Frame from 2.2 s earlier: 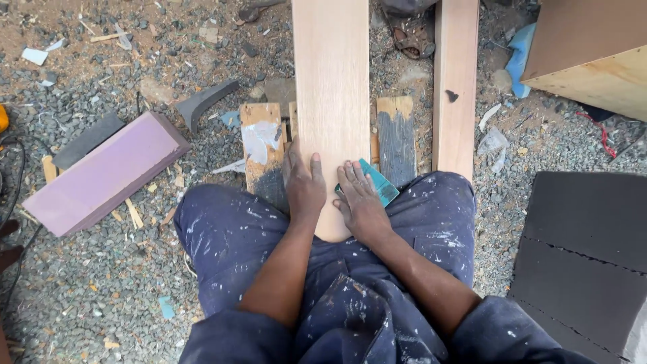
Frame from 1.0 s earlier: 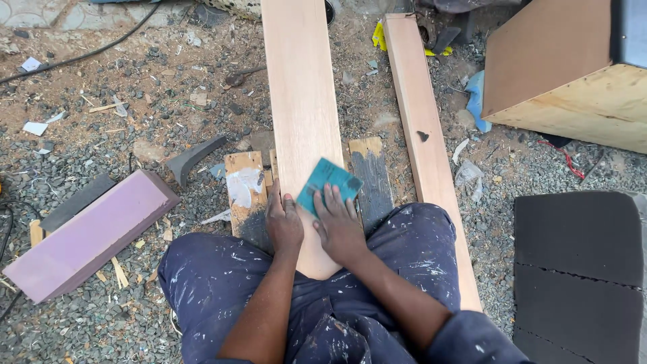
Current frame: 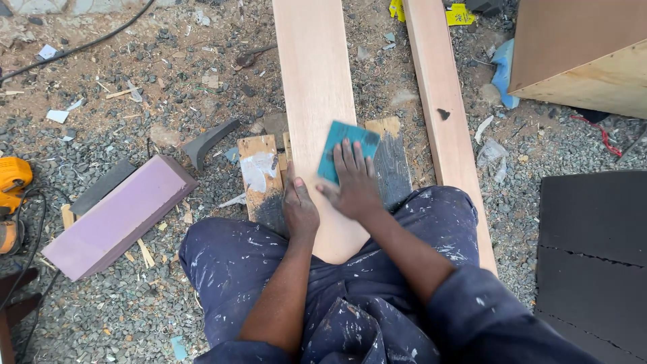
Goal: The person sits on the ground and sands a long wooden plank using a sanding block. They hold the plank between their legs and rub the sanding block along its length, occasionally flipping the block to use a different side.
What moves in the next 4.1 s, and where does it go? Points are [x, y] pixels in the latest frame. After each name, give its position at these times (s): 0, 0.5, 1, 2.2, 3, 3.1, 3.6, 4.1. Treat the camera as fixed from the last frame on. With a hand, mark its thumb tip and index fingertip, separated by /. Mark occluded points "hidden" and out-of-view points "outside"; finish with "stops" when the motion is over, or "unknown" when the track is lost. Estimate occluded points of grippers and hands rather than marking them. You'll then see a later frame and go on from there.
long wide pale wooden plank: [318, 116] [323, 122] [321, 110] [328, 115] [326, 116] [323, 115] [328, 114] [337, 100]
folded sandpaper, dark grey with teal backing: [348, 154] [377, 185] [377, 181] [368, 125] [367, 118] [363, 103] [369, 110] [375, 103]
left hand: [294, 179]/[291, 163] [312, 167]/[296, 149] [344, 148]/[341, 128] [344, 138]/[341, 123] [343, 136]/[340, 121] [342, 137]/[340, 122] [345, 138]/[344, 123] [350, 138]/[351, 123]
right hand: [318, 187]/[337, 146] [374, 189]/[378, 191] [372, 171]/[373, 176] [365, 138]/[362, 137] [359, 118]/[360, 129] [352, 108]/[357, 116] [360, 120]/[364, 125] [362, 112]/[368, 115]

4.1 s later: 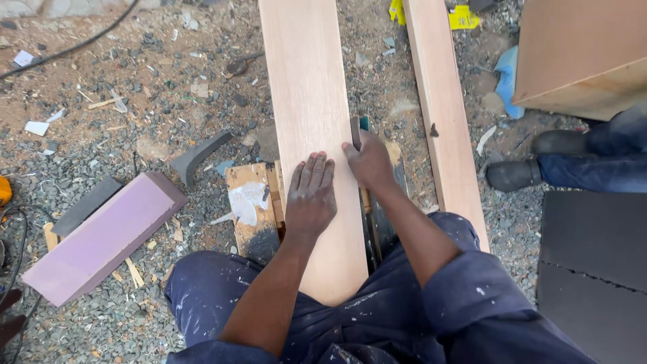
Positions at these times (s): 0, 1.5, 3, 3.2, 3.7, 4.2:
long wide pale wooden plank: [314, 136] [307, 100] [304, 118] [302, 110] [305, 122] [290, 120]
folded sandpaper, dark grey with teal backing: [359, 134] [333, 141] [315, 95] [316, 100] [320, 96] [324, 187]
left hand: [329, 179]/[331, 162] [282, 113]/[276, 120] [273, 119]/[284, 140] [274, 119]/[283, 140] [272, 113]/[273, 121] [272, 168]/[255, 149]
right hand: [344, 146]/[352, 147] [323, 135]/[330, 134] [308, 89]/[317, 99] [307, 95]/[318, 103] [311, 93]/[327, 98] [315, 186]/[335, 169]

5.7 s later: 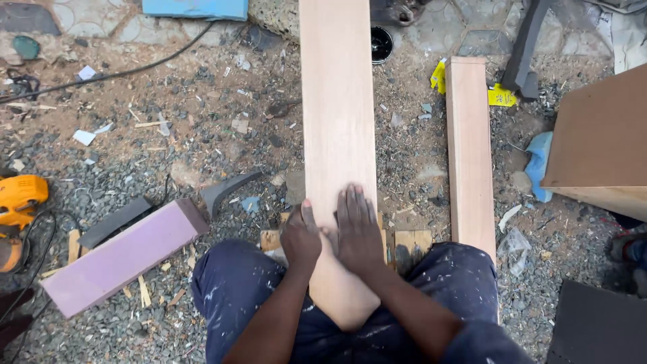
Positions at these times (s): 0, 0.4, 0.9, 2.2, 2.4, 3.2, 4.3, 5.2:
long wide pale wooden plank: [340, 162] [338, 165] [336, 150] [344, 149] [341, 160] [342, 166] [340, 156] [338, 164]
folded sandpaper, dark grey with teal backing: hidden [365, 224] hidden [386, 199] [377, 134] [380, 180] [369, 145] [372, 155]
left hand: [307, 204]/[310, 212] [343, 195]/[332, 175] [344, 180]/[333, 163] [365, 163]/[349, 169] [363, 164]/[348, 169] [360, 163]/[347, 169] [358, 162]/[345, 170] [352, 166]/[342, 172]
right hand: [323, 229]/[340, 194] [347, 222]/[376, 199] [374, 138]/[370, 140] [380, 205]/[384, 191] [375, 140]/[379, 125] [377, 184]/[374, 171] [352, 155]/[373, 134] [354, 158]/[374, 145]

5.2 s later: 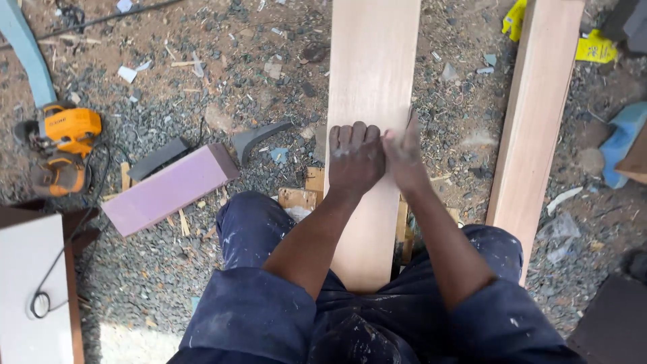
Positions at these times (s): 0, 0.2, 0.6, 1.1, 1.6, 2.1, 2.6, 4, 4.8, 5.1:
long wide pale wooden plank: [368, 131] [370, 133] [368, 136] [371, 125] [368, 136] [375, 131] [376, 124] [377, 118] [381, 129] [380, 120]
folded sandpaper, dark grey with teal backing: [409, 123] [409, 156] [412, 116] [416, 112] [438, 86] [405, 114] [417, 61] [415, 115] [420, 128] [419, 139]
left hand: [384, 135]/[371, 141] [384, 136]/[373, 139] [382, 135]/[372, 138] [384, 138]/[374, 142] [381, 138]/[372, 139] [395, 143]/[377, 142] [403, 147]/[375, 115] [381, 134]/[376, 120] [386, 132]/[381, 115] [387, 130]/[381, 114]
right hand: [387, 127]/[414, 110] [385, 165]/[417, 140] [401, 125]/[420, 98] [404, 133]/[420, 107] [458, 87]/[455, 67] [411, 106]/[434, 86] [392, 50]/[419, 43] [403, 103]/[420, 96] [412, 126]/[420, 113] [412, 138]/[425, 120]

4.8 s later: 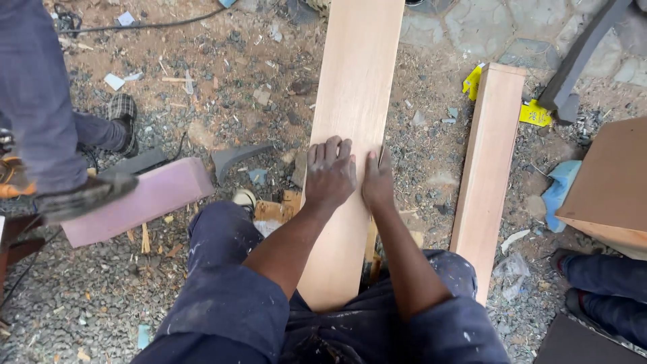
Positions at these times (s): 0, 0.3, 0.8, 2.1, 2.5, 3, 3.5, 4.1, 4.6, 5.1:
long wide pale wooden plank: [347, 152] [347, 145] [348, 157] [351, 150] [344, 143] [333, 157] [348, 166] [344, 150] [342, 142] [351, 152]
folded sandpaper, dark grey with teal backing: [381, 158] [380, 168] [355, 220] hidden [331, 173] [291, 182] [290, 176] [300, 173] [308, 170] [310, 179]
left hand: [352, 157]/[348, 141] [352, 155]/[348, 140] [340, 168]/[320, 137] [290, 171]/[295, 166] [308, 173]/[310, 170] [302, 176]/[305, 159] [301, 167]/[299, 162] [298, 137]/[298, 134] [309, 150]/[307, 146] [305, 122]/[325, 119]
right hand: [374, 154]/[381, 146] [374, 165]/[386, 152] [349, 226]/[359, 208] [317, 250]/[311, 211] [325, 176]/[333, 153] [324, 186]/[310, 174] [353, 155]/[353, 147] [334, 156]/[351, 147] [336, 155]/[351, 144] [338, 156]/[356, 144]

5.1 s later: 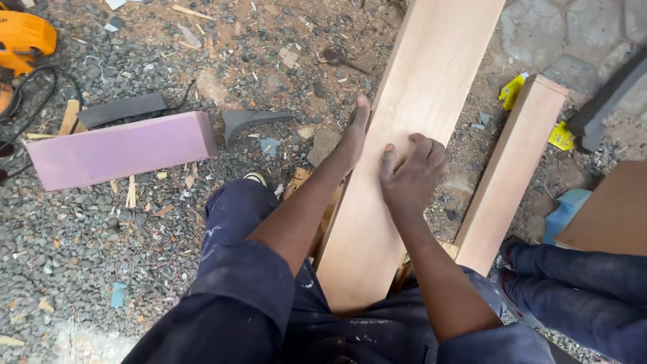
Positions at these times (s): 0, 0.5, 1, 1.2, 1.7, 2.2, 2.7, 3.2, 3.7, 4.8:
long wide pale wooden plank: [406, 147] [402, 145] [400, 151] [402, 149] [404, 135] [404, 138] [405, 147] [399, 159] [400, 166] [402, 165]
left hand: [354, 101]/[370, 102] [363, 130]/[352, 121] [358, 104]/[353, 114] [351, 131]/[350, 130] [377, 171]/[348, 142] [365, 130]/[356, 127] [350, 106]/[374, 131] [376, 150]/[350, 135] [368, 131]/[365, 119] [367, 137]/[348, 138]

